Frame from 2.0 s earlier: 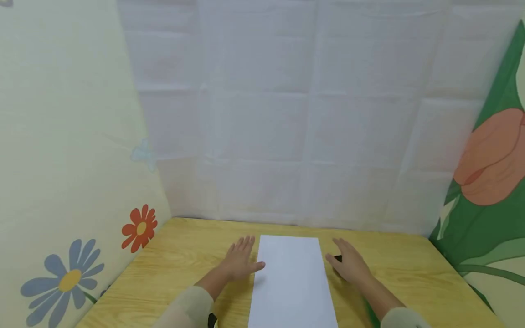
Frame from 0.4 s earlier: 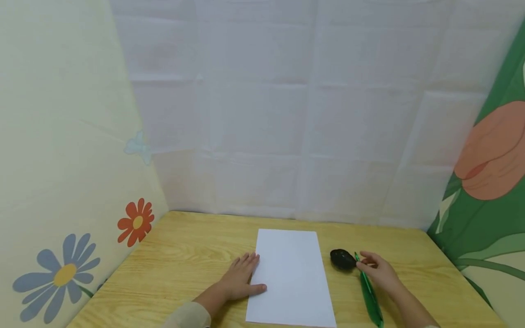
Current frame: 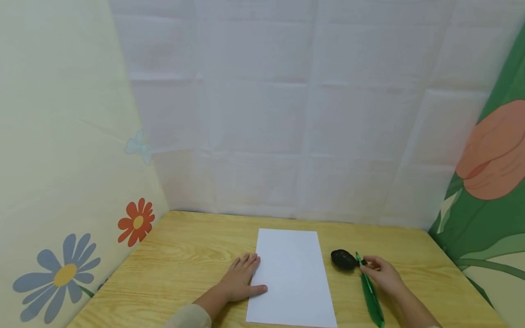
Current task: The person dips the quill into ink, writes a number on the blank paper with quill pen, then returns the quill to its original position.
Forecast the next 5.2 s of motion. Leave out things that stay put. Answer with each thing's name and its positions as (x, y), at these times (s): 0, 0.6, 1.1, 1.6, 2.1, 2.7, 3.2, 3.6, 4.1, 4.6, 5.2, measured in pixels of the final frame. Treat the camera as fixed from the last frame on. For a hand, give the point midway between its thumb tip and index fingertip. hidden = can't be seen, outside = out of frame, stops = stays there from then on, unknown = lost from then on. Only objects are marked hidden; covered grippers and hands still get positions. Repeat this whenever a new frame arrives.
green feather quill pen: (368, 289) (369, 289) (370, 289) (370, 287) (366, 280) (360, 275) (357, 271) (354, 265) (344, 248) (351, 253) (391, 243)
right hand: (353, 262) (351, 263) (351, 263) (353, 260) (351, 254) (350, 247) (350, 247) (352, 243) stops

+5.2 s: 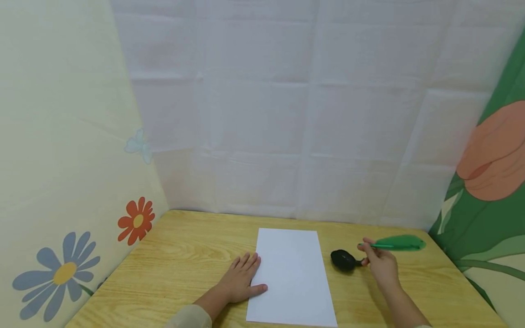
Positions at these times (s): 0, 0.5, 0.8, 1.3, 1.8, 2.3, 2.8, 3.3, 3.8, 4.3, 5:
green feather quill pen: (391, 244) (385, 236) (382, 234) (378, 228) (382, 233) (383, 235) (381, 237) (374, 240) (366, 240) (366, 237) (350, 231)
right hand: (355, 240) (351, 242) (351, 244) (353, 241) (351, 244) (351, 243) (349, 245) (345, 250) (339, 253) (339, 250) (320, 240)

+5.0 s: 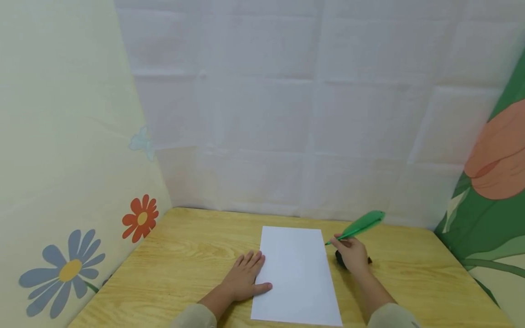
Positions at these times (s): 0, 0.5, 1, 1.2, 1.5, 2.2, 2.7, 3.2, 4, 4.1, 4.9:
green feather quill pen: (354, 230) (336, 229) (327, 228) (324, 227) (322, 228) (320, 227) (318, 227) (318, 226) (315, 227) stops
right hand: (324, 238) (308, 236) (300, 235) (299, 235) (298, 235) (295, 236) (294, 236) (294, 236) (292, 237) stops

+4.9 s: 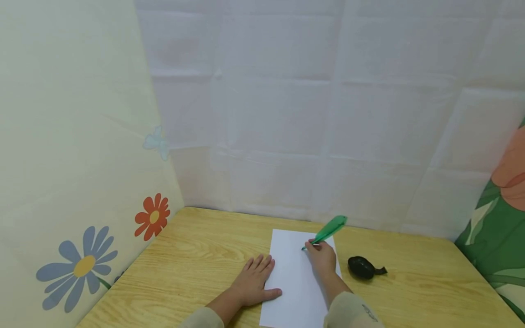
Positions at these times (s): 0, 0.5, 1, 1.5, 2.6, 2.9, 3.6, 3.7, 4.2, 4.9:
green feather quill pen: (324, 233) (323, 235) (322, 236) (322, 237) (320, 240) (319, 242) (319, 244) (319, 244) (318, 247) (317, 250)
right hand: (299, 243) (297, 244) (296, 245) (295, 247) (292, 252) (291, 253) (290, 256) (290, 257) (289, 260) (289, 264)

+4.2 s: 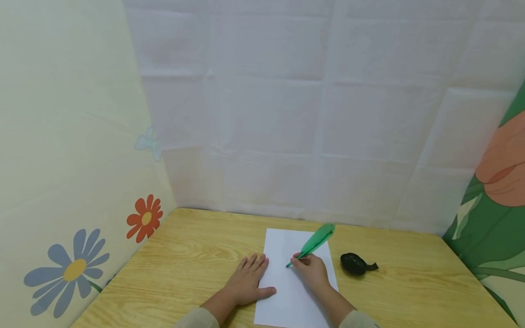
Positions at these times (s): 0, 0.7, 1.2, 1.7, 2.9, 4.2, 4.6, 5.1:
green feather quill pen: (311, 245) (311, 248) (311, 251) (313, 253) (318, 257) (326, 258) (329, 257) (331, 256)
right hand: (283, 258) (283, 262) (283, 266) (284, 269) (289, 275) (297, 277) (301, 275) (302, 274)

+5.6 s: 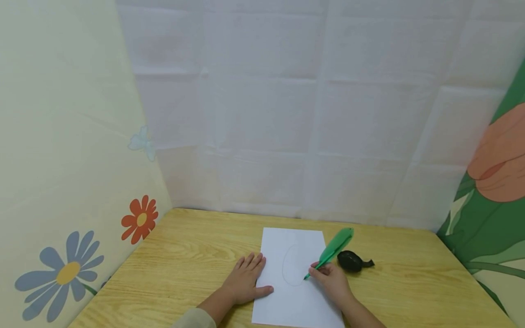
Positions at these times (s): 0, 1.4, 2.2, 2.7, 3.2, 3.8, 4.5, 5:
green feather quill pen: (329, 252) (329, 247) (327, 243) (325, 241) (324, 239) (321, 239) (319, 238) (316, 238)
right hand: (302, 270) (302, 262) (301, 257) (300, 254) (298, 254) (296, 252) (293, 252) (290, 251)

